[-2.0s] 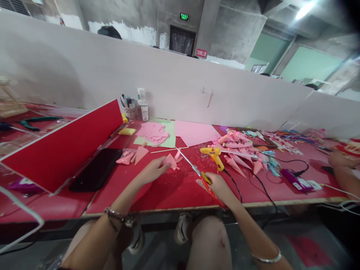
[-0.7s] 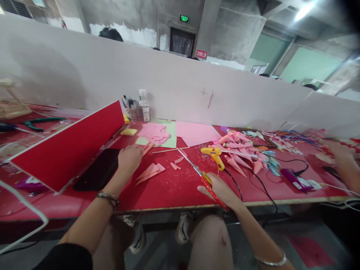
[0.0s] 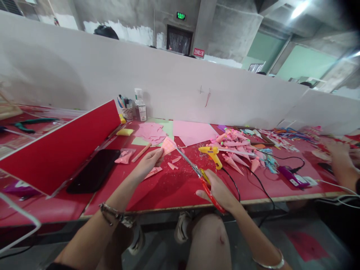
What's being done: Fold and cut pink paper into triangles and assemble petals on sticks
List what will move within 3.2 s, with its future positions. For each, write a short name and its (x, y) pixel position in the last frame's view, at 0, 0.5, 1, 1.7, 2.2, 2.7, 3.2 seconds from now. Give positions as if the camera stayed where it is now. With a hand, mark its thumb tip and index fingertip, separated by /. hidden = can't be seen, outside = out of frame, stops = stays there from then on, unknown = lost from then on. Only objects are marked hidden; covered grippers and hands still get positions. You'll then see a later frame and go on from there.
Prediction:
red and yellow scissors: (201, 176) (202, 176) (202, 176) (202, 177) (200, 178) (196, 179) (209, 180)
folded pink paper triangle: (167, 147) (172, 150) (172, 150) (161, 162) (151, 164) (134, 166) (134, 166)
small pink paper scraps: (174, 163) (174, 163) (174, 163) (174, 163) (174, 163) (174, 168) (180, 169)
left hand: (164, 149)/(158, 158) (171, 152)/(163, 162) (171, 152)/(164, 163) (161, 164)/(154, 171) (149, 172)/(147, 165) (174, 162)/(171, 148) (183, 171)/(180, 156)
right hand: (197, 191)/(200, 178) (197, 187)/(202, 181) (197, 181)/(204, 184) (196, 179)/(205, 185) (193, 183)/(202, 186) (190, 186)/(198, 188) (204, 188)/(212, 190)

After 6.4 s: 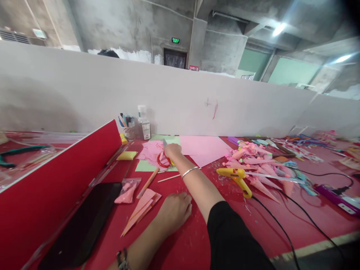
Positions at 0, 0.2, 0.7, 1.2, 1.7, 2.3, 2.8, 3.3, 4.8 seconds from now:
pink paper sheet: (204, 149) (204, 149) (204, 148) (202, 144) (196, 134) outside (208, 269) (197, 223) (193, 219)
left hand: (190, 204)/(189, 208) (189, 204)/(188, 208) (189, 204)/(187, 209) (188, 203)/(187, 208) (175, 187)/(158, 166) outside/(156, 257) outside (171, 253)/(159, 229) (163, 248)/(164, 242)

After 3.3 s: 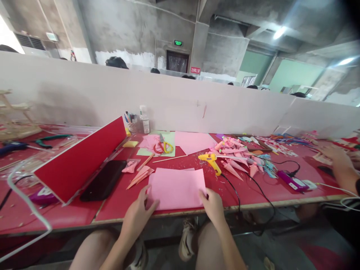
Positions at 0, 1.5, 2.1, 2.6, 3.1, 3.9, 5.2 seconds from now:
left hand: (156, 198)/(150, 187) (151, 196)/(153, 195) stops
right hand: (200, 190)/(201, 198) (198, 188)/(198, 187) (198, 189)/(198, 185) (198, 186)/(200, 192) (196, 186)/(200, 191) (196, 186)/(199, 190) (196, 189)/(198, 182)

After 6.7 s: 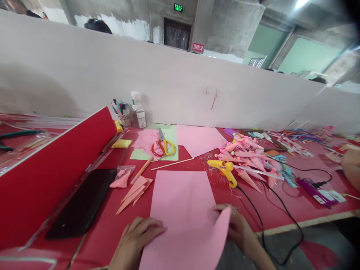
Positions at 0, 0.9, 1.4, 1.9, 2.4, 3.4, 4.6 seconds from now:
pink paper sheet: (184, 218) (183, 200) (184, 198) (184, 198) (185, 195) (183, 197) (188, 205)
left hand: (153, 232)/(167, 228) (153, 219)/(161, 210) (151, 214)/(159, 202) (150, 216)/(159, 201) (180, 219)/(186, 203) (159, 262)/(168, 226) (155, 228)/(164, 215)
right hand: (219, 223)/(214, 226) (214, 206)/(219, 218) (213, 204)/(220, 216) (214, 205)/(219, 216) (214, 204)/(217, 214) (214, 204)/(218, 215) (219, 220)/(214, 222)

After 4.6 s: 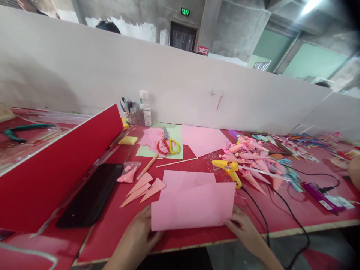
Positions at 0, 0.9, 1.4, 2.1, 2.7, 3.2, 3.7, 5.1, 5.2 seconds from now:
pink paper sheet: (192, 202) (195, 216) (196, 203) (193, 206) (194, 203) (193, 202) (193, 201) (192, 206) (193, 206)
left hand: (159, 224)/(168, 212) outside/(184, 234) (172, 229)/(166, 242) (167, 221)/(169, 217) (201, 229)/(203, 210) (200, 227)/(203, 208) (198, 223)/(202, 204) (167, 239)/(183, 223) (167, 240)/(181, 221)
right hand: (223, 219)/(217, 221) (231, 220)/(229, 225) (229, 212)/(230, 213) (224, 210)/(219, 209) (224, 208)/(218, 208) (224, 208)/(217, 203) (224, 208)/(215, 197) stops

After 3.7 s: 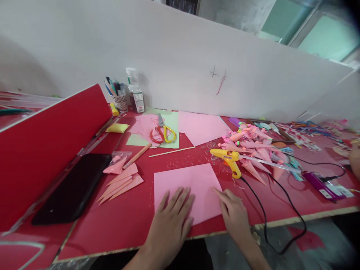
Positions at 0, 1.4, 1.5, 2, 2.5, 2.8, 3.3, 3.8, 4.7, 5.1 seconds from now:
pink paper sheet: (188, 193) (187, 197) (187, 198) (189, 197) (190, 198) (190, 198) (188, 199) (192, 206) (184, 237) (173, 238)
left hand: (193, 216)/(197, 196) (158, 234)/(176, 218) (158, 234)/(174, 215) (157, 235)/(172, 211) (156, 233)/(171, 209) (157, 234)/(171, 209) (158, 242)/(178, 212) (166, 238)/(173, 235) (110, 189)/(117, 194) (161, 213)/(148, 226)
right hand: (221, 199)/(212, 188) (222, 198)/(213, 187) (222, 198)/(213, 187) (187, 236)/(178, 222) (201, 243)/(193, 222) (226, 231)/(220, 210) (220, 221)/(219, 195) (201, 238)/(194, 236) (190, 205)/(191, 208) (175, 209)/(175, 213)

